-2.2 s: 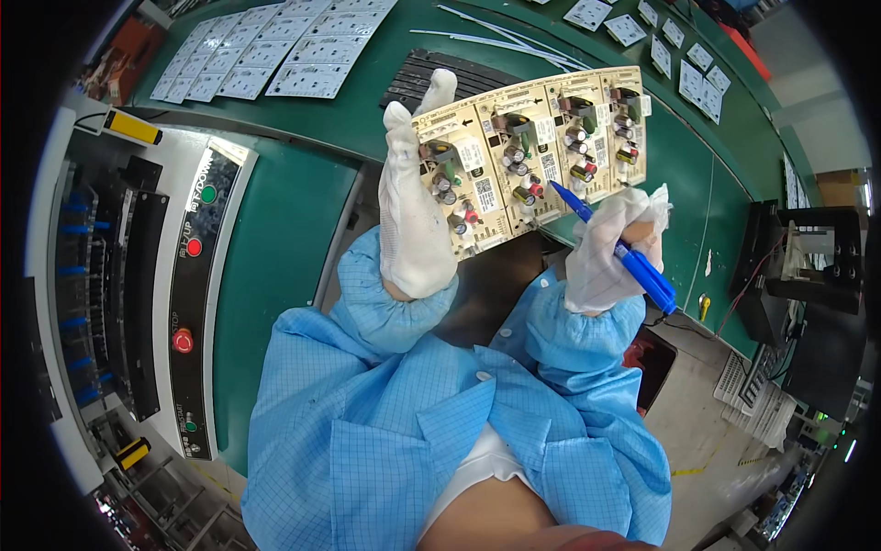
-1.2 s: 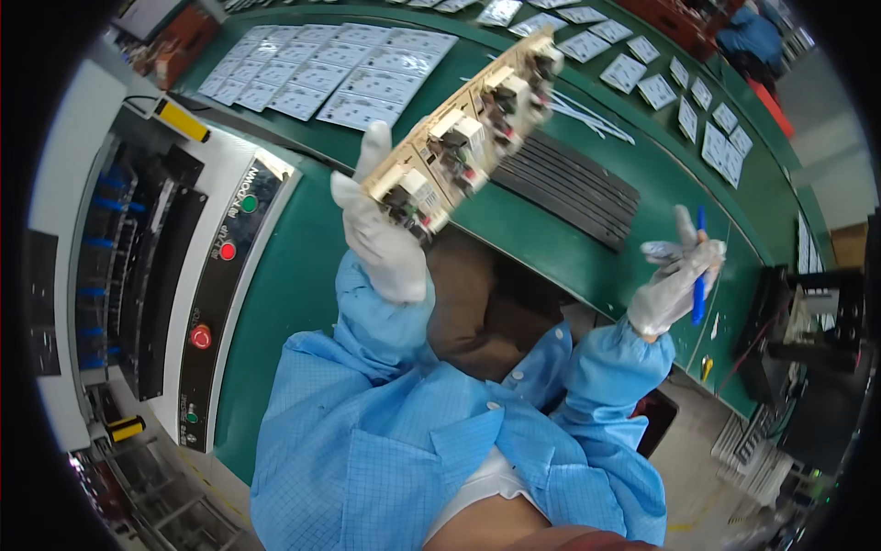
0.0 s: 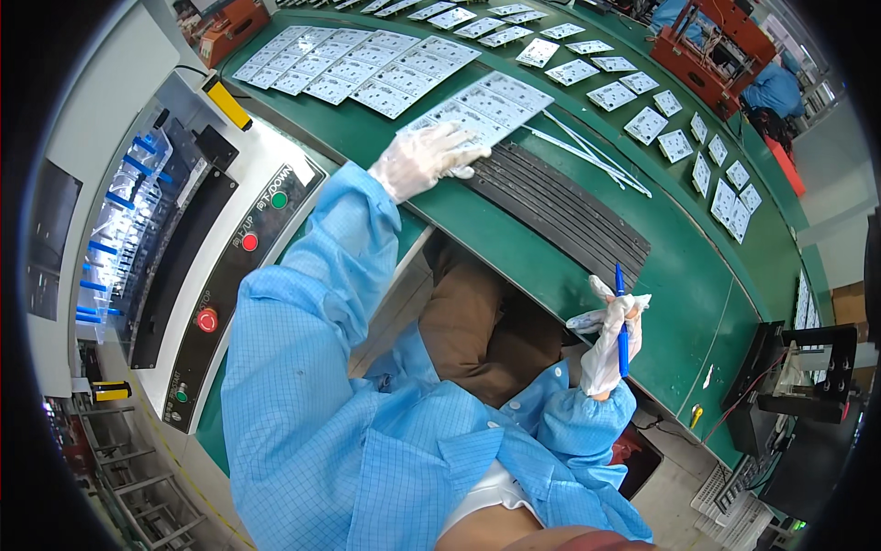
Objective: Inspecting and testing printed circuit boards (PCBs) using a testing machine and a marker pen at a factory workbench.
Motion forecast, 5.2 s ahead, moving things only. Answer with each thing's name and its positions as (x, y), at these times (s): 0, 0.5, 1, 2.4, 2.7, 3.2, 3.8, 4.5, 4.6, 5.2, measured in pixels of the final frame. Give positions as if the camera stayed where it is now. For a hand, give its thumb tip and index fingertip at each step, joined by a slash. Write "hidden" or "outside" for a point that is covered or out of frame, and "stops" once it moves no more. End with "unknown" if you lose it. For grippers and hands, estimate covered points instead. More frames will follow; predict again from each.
blue marker pen: (622, 320) (617, 318) (623, 326) (788, 303) (782, 271) (772, 284) (767, 277) (630, 229) (603, 223) (593, 217)
four-board PCB panel: (475, 117) (461, 115) (468, 103) (457, 110) stops
four-board PCB panel: hidden hidden hidden (799, 287) (769, 260) (775, 258) (771, 252) (572, 167) (549, 178) (529, 183)
left hand: (460, 165)/(483, 148) (458, 176)/(472, 144) (449, 135)/(456, 123) (575, 314)/(582, 273) (602, 308)/(616, 263) (595, 194)/(588, 175) (565, 243)/(569, 217) (362, 247)/(389, 211) (325, 254)/(333, 216) (282, 268)/(262, 236)
right hand: (625, 299)/(609, 298) (619, 299)/(604, 294) (622, 306)/(612, 300) (788, 302)/(789, 303) (779, 256)/(788, 268) (762, 266)/(772, 275) (756, 264)/(766, 262) (625, 206)/(621, 186) (599, 210)/(595, 193) (578, 223)/(588, 175)

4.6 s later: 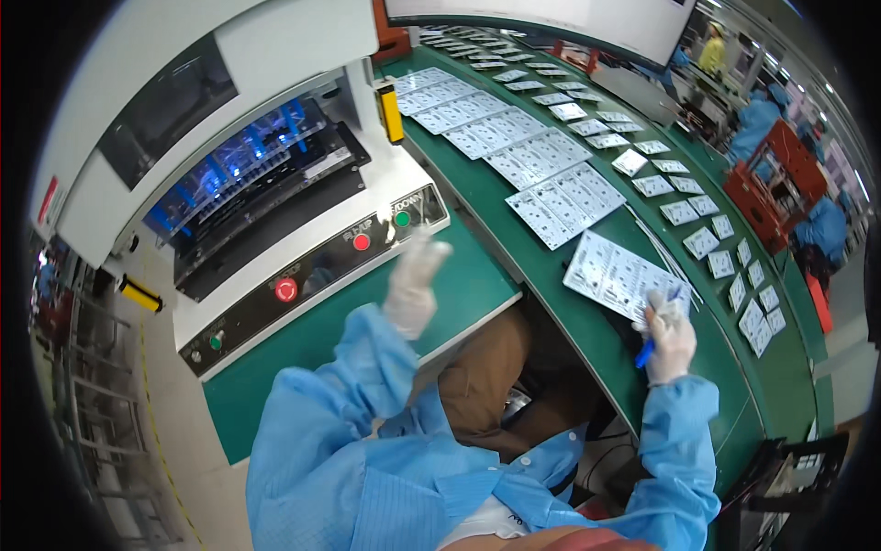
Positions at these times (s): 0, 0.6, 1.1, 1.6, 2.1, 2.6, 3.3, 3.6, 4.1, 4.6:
blue marker pen: (658, 328) (650, 322) (652, 318) (671, 327) (682, 331) (624, 224) (289, 150) (275, 160) (259, 179) (420, 223)
four-board PCB panel: (626, 281) (608, 282) (609, 280) (625, 278) (660, 254) (535, 161) (239, 174) (236, 176) (235, 177) (240, 172)
four-board PCB panel: hidden hidden hidden hidden (256, 160) (251, 211) (348, 329) stops
left hand: (426, 280)/(455, 251) (371, 277)/(369, 241) (378, 276)/(380, 258) (401, 269)/(402, 278) (244, 175)/(235, 160) (222, 245)/(225, 221) (260, 336)/(256, 323) (225, 319)/(224, 309) (220, 323)/(221, 311) (219, 344)/(211, 333)
right hand: (658, 316)/(658, 302) (638, 323)/(654, 288) (633, 324)/(646, 282) (659, 318)/(666, 296) (681, 320)/(676, 306) (596, 219)/(594, 203) (269, 168)/(278, 145) (258, 161)/(276, 145) (242, 176)/(253, 168) (395, 205)/(394, 206)

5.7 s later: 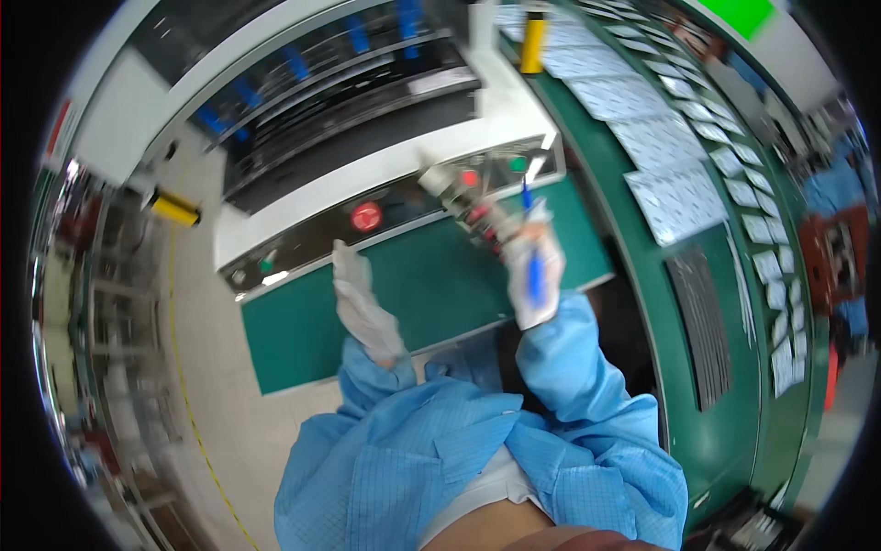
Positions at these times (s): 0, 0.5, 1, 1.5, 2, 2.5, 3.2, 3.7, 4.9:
blue marker pen: (531, 245) (755, 425) (720, 419) (741, 443) (764, 429) (739, 390) (750, 375) (747, 396) (786, 400)
four-board PCB panel: (475, 214) (734, 292) (751, 337) (744, 340) (739, 342) (708, 323) (700, 329) (763, 329) hidden
left hand: (341, 283)/(333, 249) (673, 209)/(720, 220) (756, 252)/(768, 276) (759, 258)/(763, 281) (754, 253)/(757, 278) (732, 225)/(723, 272) (715, 259)/(706, 235) (719, 285)/(727, 275) (713, 198)/(742, 211)
right hand: (523, 222)/(510, 199) (772, 433)/(766, 410) (736, 402)/(757, 392) (765, 426)/(769, 419) (781, 409)/(774, 409) (755, 369)/(743, 359) (745, 358)/(757, 344) (775, 378)/(772, 363) (791, 381)/(793, 381)

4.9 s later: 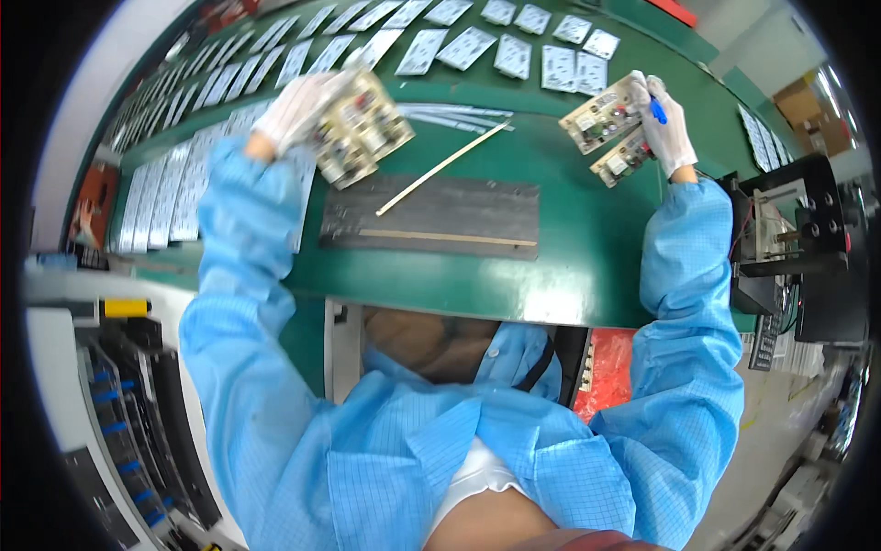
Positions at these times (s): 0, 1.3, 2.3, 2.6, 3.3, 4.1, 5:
blue marker pen: (654, 105) (628, 112) (749, 159) (742, 109) (715, 122) (697, 97) (690, 194)
four-board PCB panel: hidden hidden (753, 136) (726, 121) (726, 111) (707, 53) (610, 67)
pair of small circuit boards: (358, 128) (640, 62) (640, 62) (640, 62) (640, 62) (640, 62) hidden
pair of small circuit boards: (613, 131) (638, 97) (631, 93) (631, 93) (631, 93) (631, 93) hidden
thin PCB edge strip: (443, 167) hidden (427, 206) (469, 192) (425, 130) (425, 130) hidden
thin PCB edge strip: (447, 238) (447, 238) (447, 238) (447, 238) (447, 238) (472, 237) (445, 107)
left hand: (325, 107)/(351, 75) (665, 47)/(679, 37) (425, 285)/(422, 256) (454, 262)/(441, 237) (439, 172)/(416, 150) (580, 244)/(580, 232) (385, 255)/(429, 209)
right hand: (634, 87)/(638, 80) (639, 105)/(643, 96) (749, 161)/(755, 164) (739, 104)/(747, 119) (728, 124)/(733, 124) (695, 87)/(700, 86) (698, 155)/(672, 141)

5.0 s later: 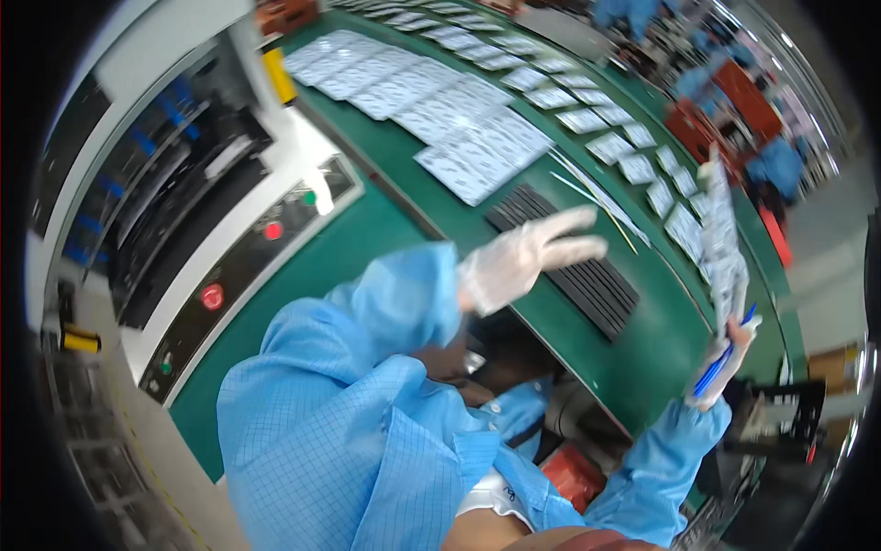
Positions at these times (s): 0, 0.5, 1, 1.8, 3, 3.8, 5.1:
blue marker pen: (725, 351) (526, 283) (534, 247) (191, 164) (172, 208) (347, 216) (512, 263)
four-board PCB panel: hidden (159, 173) (149, 193) (286, 332) (286, 332) (286, 332) (418, 211)
four-board PCB panel: (721, 245) (465, 199) (467, 157) (147, 202) (147, 193) (142, 190) hidden
left hand: (537, 257)/(598, 249) (150, 209)/(149, 189) (122, 237)/(124, 209) (185, 350)/(172, 331) (168, 355)/(161, 339) (172, 377)/(164, 367) (308, 285)/(331, 244)
right hand: (743, 327)/(732, 311) (507, 278)/(508, 252) (510, 236)/(518, 214) (183, 181)/(180, 158) (153, 201)/(158, 190) (323, 184)/(322, 183) (492, 224)/(462, 195)

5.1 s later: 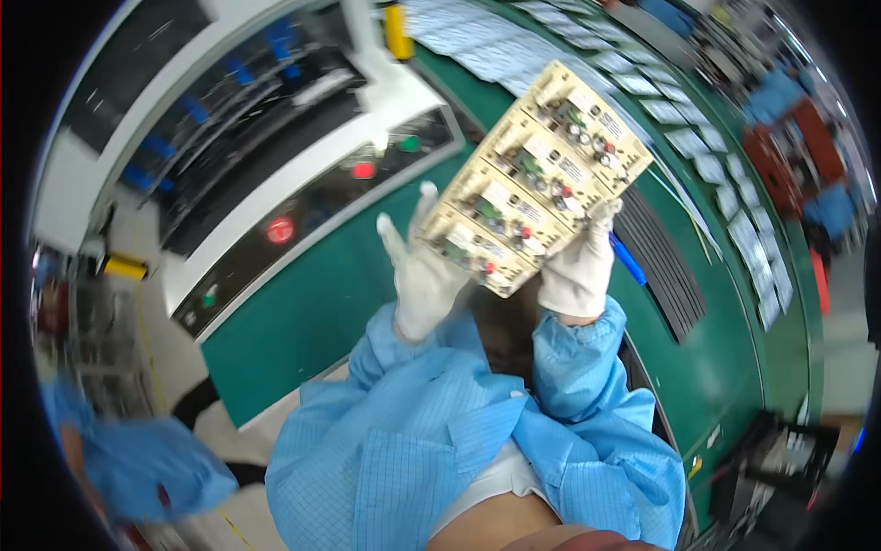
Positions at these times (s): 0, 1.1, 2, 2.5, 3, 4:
blue marker pen: (619, 251) (704, 388) (758, 399) (753, 330) (754, 284) (661, 255)
four-board PCB panel: (537, 179) (712, 308) (698, 282) (681, 254) (673, 254) (630, 153)
left hand: (410, 230)/(437, 193) (696, 226)/(707, 240) (693, 180)/(698, 198) (673, 171)/(675, 175) (659, 172)/(650, 167) (589, 104)/(636, 113)
right hand: (611, 208)/(581, 173) (726, 382)/(734, 365) (782, 371)/(768, 353) (735, 304)/(739, 283) (732, 269)/(740, 255) (650, 239)/(682, 257)

